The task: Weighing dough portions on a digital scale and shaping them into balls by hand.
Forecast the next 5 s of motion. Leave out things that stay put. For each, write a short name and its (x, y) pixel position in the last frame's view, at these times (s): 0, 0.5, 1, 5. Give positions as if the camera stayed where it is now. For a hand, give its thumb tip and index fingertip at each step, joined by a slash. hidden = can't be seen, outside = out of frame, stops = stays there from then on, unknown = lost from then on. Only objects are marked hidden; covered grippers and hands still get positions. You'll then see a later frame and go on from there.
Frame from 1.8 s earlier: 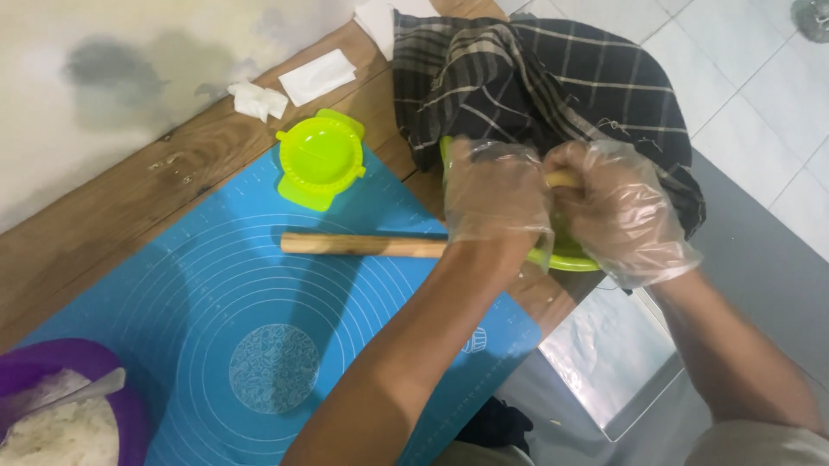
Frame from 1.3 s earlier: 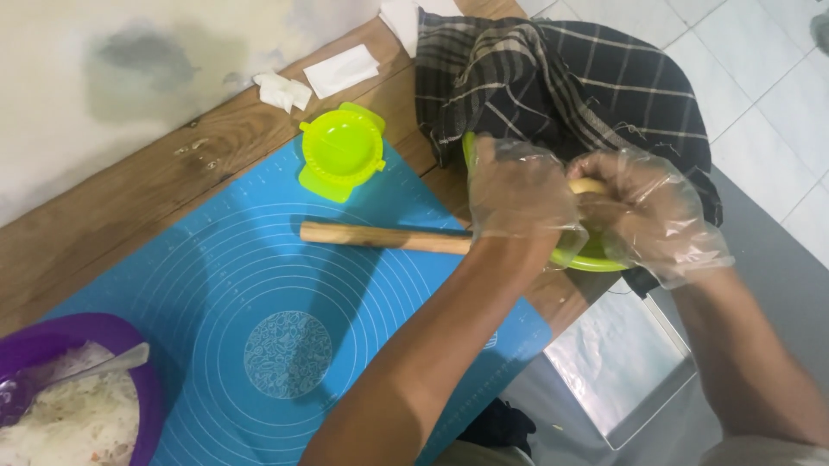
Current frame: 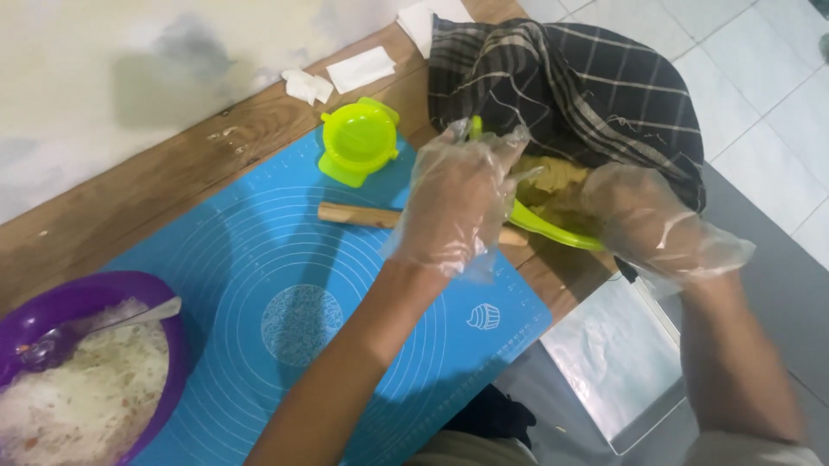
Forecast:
left hand: (528, 179)/(523, 144) (392, 347)/(399, 333) outside (539, 303)/(539, 248)
right hand: (591, 215)/(581, 207) (526, 239)/(505, 268) (475, 374)/(411, 355) (573, 214)/(554, 202)

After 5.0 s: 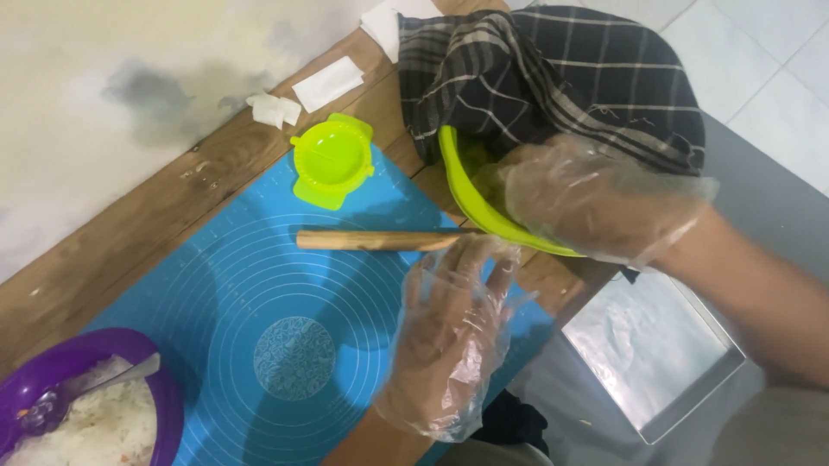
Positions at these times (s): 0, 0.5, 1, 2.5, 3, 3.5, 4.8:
yellow dough lump: hidden (541, 199) (461, 328) outside stops
left hand: (496, 312)/(494, 252) (509, 305)/(516, 237) (376, 403)/(347, 367) outside outside (428, 313)/(456, 291) (534, 187)/(525, 216)
right hand: (543, 206)/(522, 194) (551, 218)/(516, 193) (443, 335)/(426, 335) unknown

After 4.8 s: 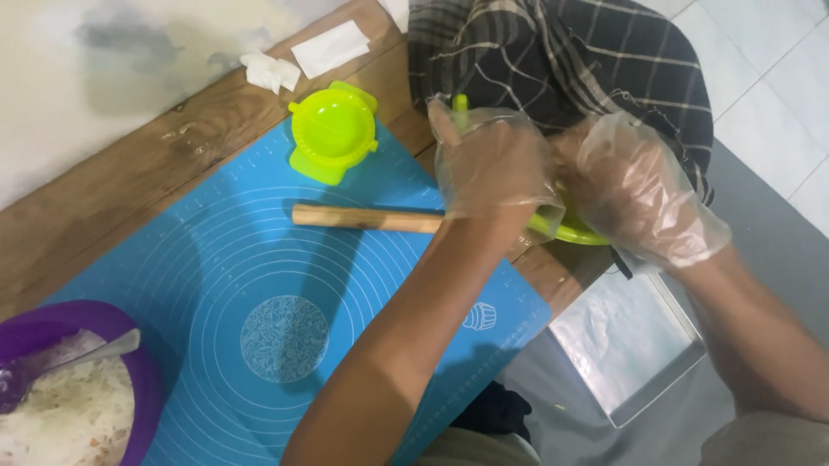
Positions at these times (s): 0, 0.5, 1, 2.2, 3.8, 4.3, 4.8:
left hand: (537, 170)/(528, 198) (540, 206)/(504, 129) (409, 323)/(420, 321) outside outside outside outside

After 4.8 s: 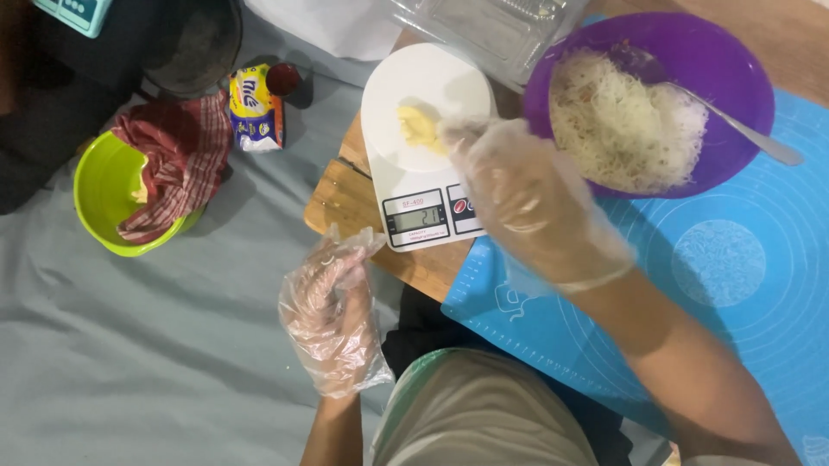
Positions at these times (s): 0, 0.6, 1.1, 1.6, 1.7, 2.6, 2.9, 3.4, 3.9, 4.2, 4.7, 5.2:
small flat yellow dough piece: (443, 140) (451, 144) (451, 144) (438, 146) (440, 143) (438, 179) (443, 178) (588, 70) (579, 127) (643, 154) (617, 175) (592, 194)
left hand: (355, 267)/(362, 258) (352, 260)/(360, 255) (350, 264)/(357, 256) (350, 260)/(356, 255) (364, 249)/(362, 244) (451, 188)/(440, 164) (445, 186)/(438, 163) (426, 184)/(422, 168) (423, 109)/(402, 70) (413, 118)/(370, 65) (420, 131)/(385, 74) (445, 160)/(438, 155)
right hand: (457, 161)/(444, 160) (564, 153)/(550, 147) (503, 156)/(518, 150) (479, 170)/(477, 180) (474, 165)/(479, 166) (467, 180)/(491, 172) (479, 187)/(516, 179) (611, 61)/(634, 53) (539, 65)/(547, 52) (680, 142)/(676, 113) (657, 168)/(655, 153) (597, 190)/(617, 179)

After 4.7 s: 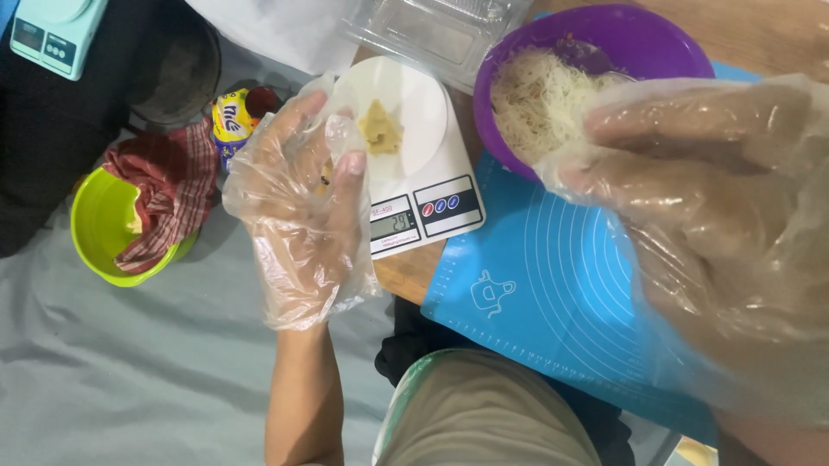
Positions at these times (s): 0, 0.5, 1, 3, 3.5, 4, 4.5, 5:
small flat yellow dough piece: (530, 176) (508, 196) hidden hidden hidden (498, 201) (400, 91) (399, 106)
left hand: (353, 149)/(320, 98) (371, 175)/(370, 170) (434, 217)/(433, 212) (320, 122)/(322, 98) (315, 125)/(316, 97) (308, 136)/(308, 115) (288, 151)/(286, 131) (285, 150)/(288, 133)
right hand: (567, 166)/(555, 153) (519, 191)/(531, 180) (465, 199)/(488, 173) unknown

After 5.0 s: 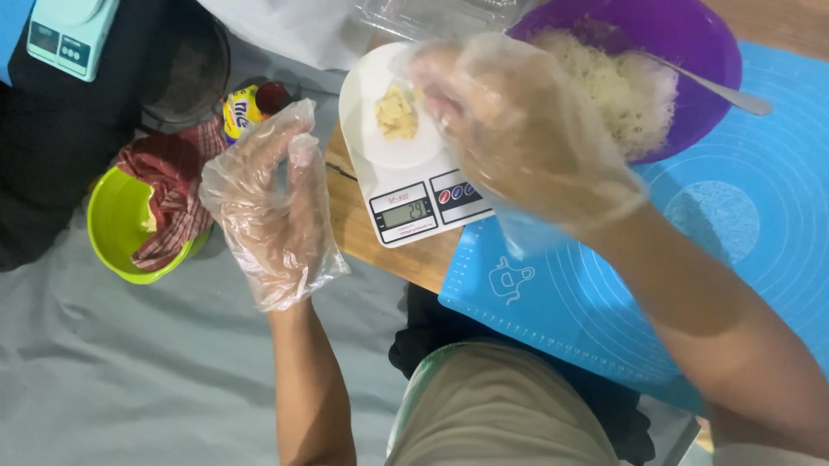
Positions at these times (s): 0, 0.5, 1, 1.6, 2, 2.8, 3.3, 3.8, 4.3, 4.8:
small flat yellow dough piece: (417, 95) (414, 101) (414, 101) (410, 92) (408, 87) (410, 109) (412, 123) (454, 98) (497, 133) (510, 169)
left hand: (305, 140)/(308, 124) (311, 138)/(313, 121) (305, 139)/(306, 122) (294, 161)/(293, 142) (352, 121)/(335, 100) (389, 112)/(405, 117) (386, 114)/(371, 93) (322, 88)/(330, 67) (339, 93)/(345, 73) (345, 97)/(351, 72)
right hand: (436, 91)/(407, 86) (495, 235)/(453, 208) (475, 201)/(447, 176) (391, 69)/(384, 63) (412, 83)/(407, 87) (400, 119)/(425, 143) (439, 121)/(424, 123) (460, 89)/(455, 95) (517, 131)/(497, 108) (525, 129)/(487, 118)

